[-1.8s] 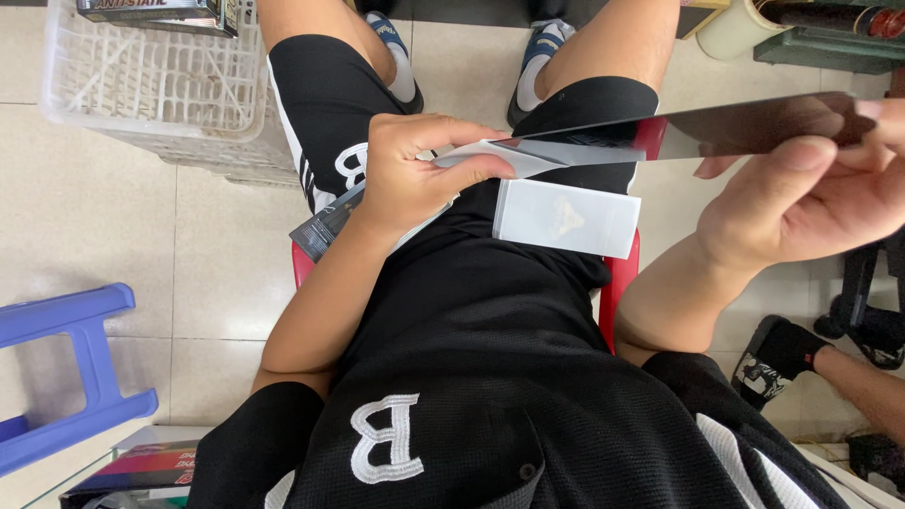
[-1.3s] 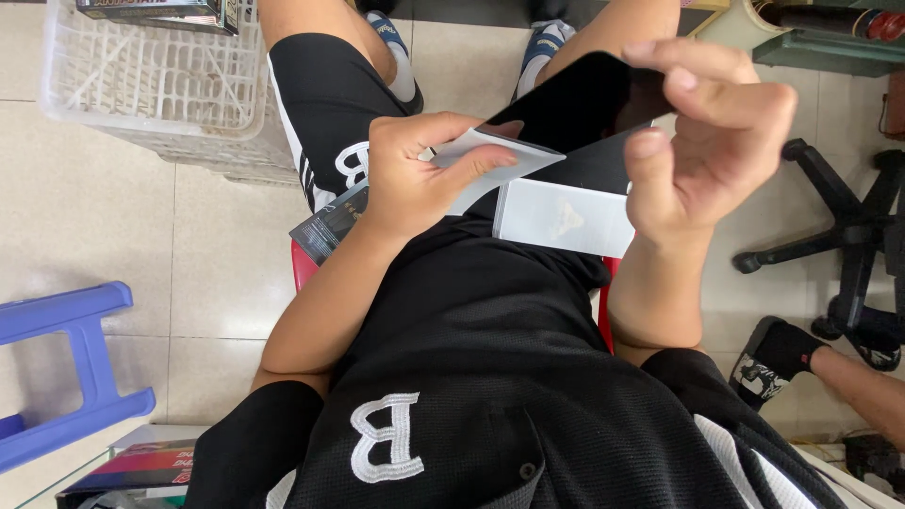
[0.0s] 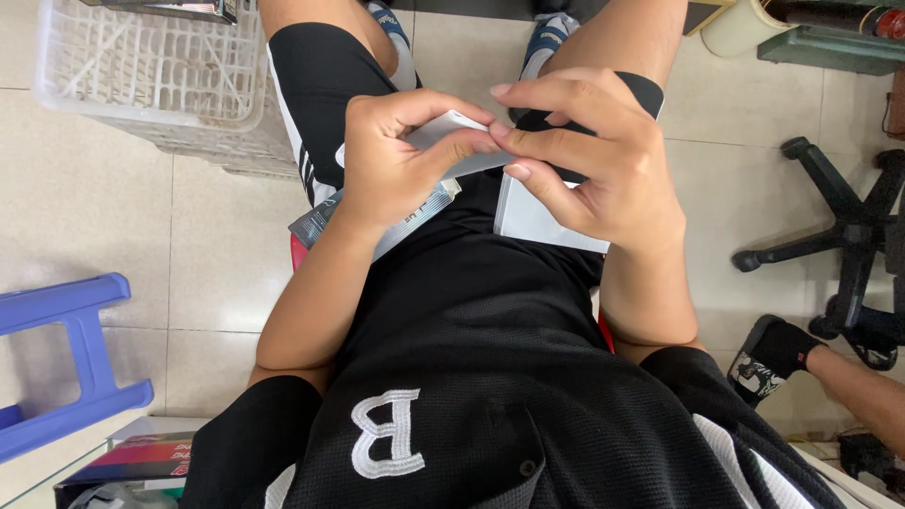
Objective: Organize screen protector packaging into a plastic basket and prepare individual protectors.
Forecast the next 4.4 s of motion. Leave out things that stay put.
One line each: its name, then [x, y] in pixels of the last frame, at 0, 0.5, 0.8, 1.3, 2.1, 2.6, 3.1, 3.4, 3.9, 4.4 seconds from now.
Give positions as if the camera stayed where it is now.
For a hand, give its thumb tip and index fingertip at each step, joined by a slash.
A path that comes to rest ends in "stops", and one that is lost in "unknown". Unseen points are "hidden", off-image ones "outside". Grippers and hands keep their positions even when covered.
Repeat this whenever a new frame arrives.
white protector sleeve: [455, 144] [461, 136] [522, 128] [501, 123] [541, 146] [523, 161] hidden hidden hidden hidden
printed screen protector box: [379, 219] [379, 219] [379, 219] [394, 181] [407, 198] [394, 196] [399, 203] [409, 195] [389, 206] [355, 253]
white protector sleeve: [549, 215] [549, 215] [549, 215] [549, 215] [549, 215] [549, 215] [549, 215] [549, 215] [615, 203] hidden
left hand: [489, 133]/[488, 118] [485, 129]/[476, 54] [442, 185]/[427, 113] [429, 206]/[402, 114] [438, 235]/[422, 163] [433, 233]/[404, 155] [437, 239]/[413, 160] [445, 236]/[437, 142] [435, 234]/[409, 146] [545, 334]/[631, 221]
right hand: [502, 162]/[500, 134] [478, 149]/[482, 94] [572, 117]/[577, 106] [576, 118]/[586, 112] [625, 138]/[640, 136] [603, 152]/[623, 148] [525, 238]/[510, 154] [564, 230]/[599, 140] [674, 187]/[687, 169] [604, 265]/[666, 236]

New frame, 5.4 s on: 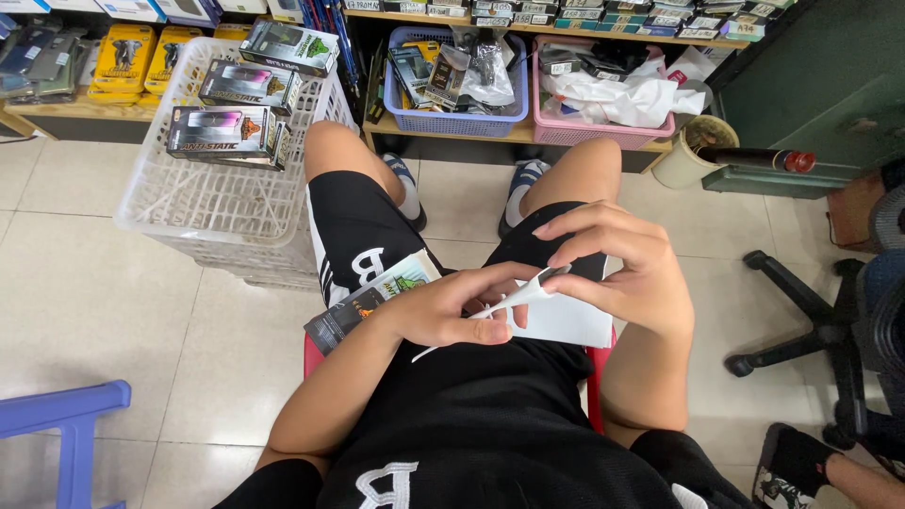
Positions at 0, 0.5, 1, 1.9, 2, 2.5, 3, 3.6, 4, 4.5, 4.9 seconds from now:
white protector sleeve: [488, 310] [498, 294] [504, 281] [474, 252] [461, 238] [374, 180] [383, 177] [395, 178] [398, 175] [439, 184] [457, 198]
black glass screen protector: [556, 273] [555, 271] [567, 261] [511, 287] [503, 272] [425, 213] [433, 211] [445, 211] [452, 209] [478, 233] [497, 252]
left hand: [509, 336]/[546, 283] [510, 332]/[544, 273] [517, 331]/[540, 263] [469, 269]/[551, 275] [468, 266]/[542, 268] [371, 187]/[447, 165] [382, 184]/[458, 169] [392, 190]/[449, 190] [399, 191]/[455, 193] [437, 207]/[502, 233] [465, 219]/[524, 250]
right hand: [546, 290]/[559, 264] [543, 279]/[559, 262] [577, 262]/[596, 242] [552, 215]/[572, 196] [556, 219]/[578, 175] [450, 391]/[408, 315] [440, 385]/[402, 311] [464, 376]/[411, 295] [480, 354]/[422, 268] [523, 296]/[458, 217] [563, 246]/[499, 167]

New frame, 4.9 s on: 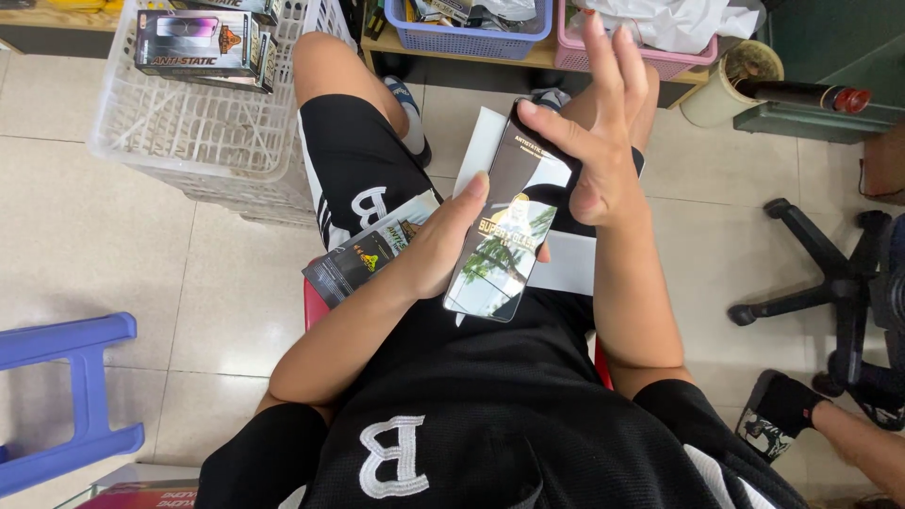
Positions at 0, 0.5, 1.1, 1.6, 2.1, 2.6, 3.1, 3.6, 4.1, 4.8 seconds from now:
white protector sleeve: [477, 163] [498, 193] [498, 199] [490, 197] [476, 222] [483, 207] [471, 201] [455, 191] [452, 192] [486, 188]
black glass screen protector: [512, 212] [537, 226] [663, 180] [698, 165] [665, 168] [606, 149] [532, 142] [492, 147] hidden hidden
left hand: [476, 172]/[542, 209] [501, 200]/[558, 211] [492, 191]/[500, 175] [488, 188]/[489, 156] [501, 207]/[505, 177] [506, 194]/[502, 175] [481, 168]/[480, 153] [461, 158]/[459, 148] [462, 161]/[461, 146] [471, 199]/[465, 159]
right hand: [590, 209]/[518, 109] [578, 191]/[591, 107] [727, 147]/[764, 128] [807, 164]/[874, 142] [735, 164]/[795, 139] [654, 134]/[744, 104] [565, 146]/[594, 129] [526, 163]/[534, 153] [498, 200]/[495, 176] [511, 187]/[524, 181]

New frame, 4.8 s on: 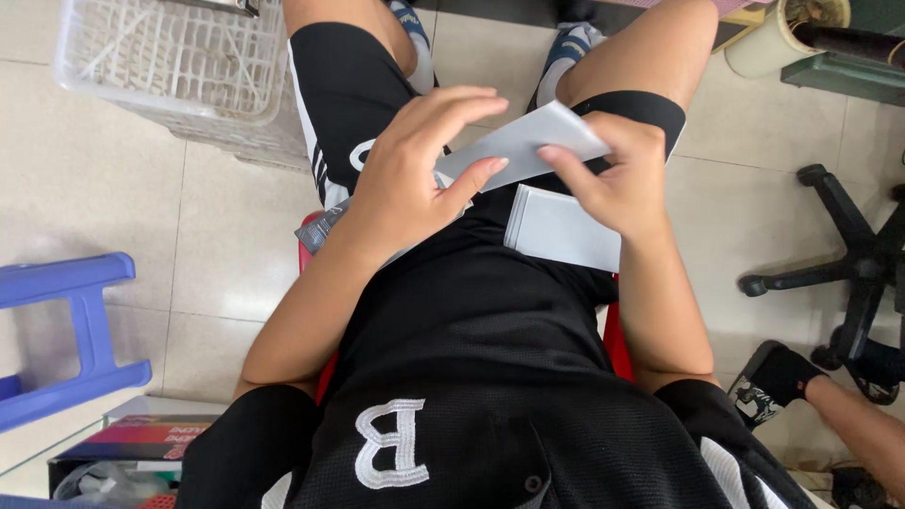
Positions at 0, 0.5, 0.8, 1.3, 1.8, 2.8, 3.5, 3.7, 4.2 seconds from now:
printed screen protector box: [361, 221] [389, 215] [414, 193] [407, 213] [413, 222] [412, 223] [425, 218] [414, 206] [403, 212]
white protector sleeve: [516, 148] [522, 147] [574, 161] [551, 206] [553, 208] [502, 208] hidden hidden hidden
white protector sleeve: [568, 230] [568, 230] [568, 230] [568, 230] [568, 230] [568, 230] [568, 230] [568, 230] [602, 228]
left hand: [504, 164]/[503, 115] [452, 239]/[433, 149] [460, 228]/[442, 122] [452, 252]/[432, 159] [454, 261]/[448, 172] [457, 261]/[454, 168] [464, 267]/[452, 165] [465, 246]/[468, 155] [467, 232]/[451, 151]
right hand: [545, 150]/[561, 144] [560, 147]/[577, 134] [619, 158]/[644, 127] [601, 205]/[634, 187] [598, 205]/[637, 184] [556, 256]/[560, 154] [540, 264]/[540, 188] [575, 259]/[585, 183] [657, 218]/[679, 219]

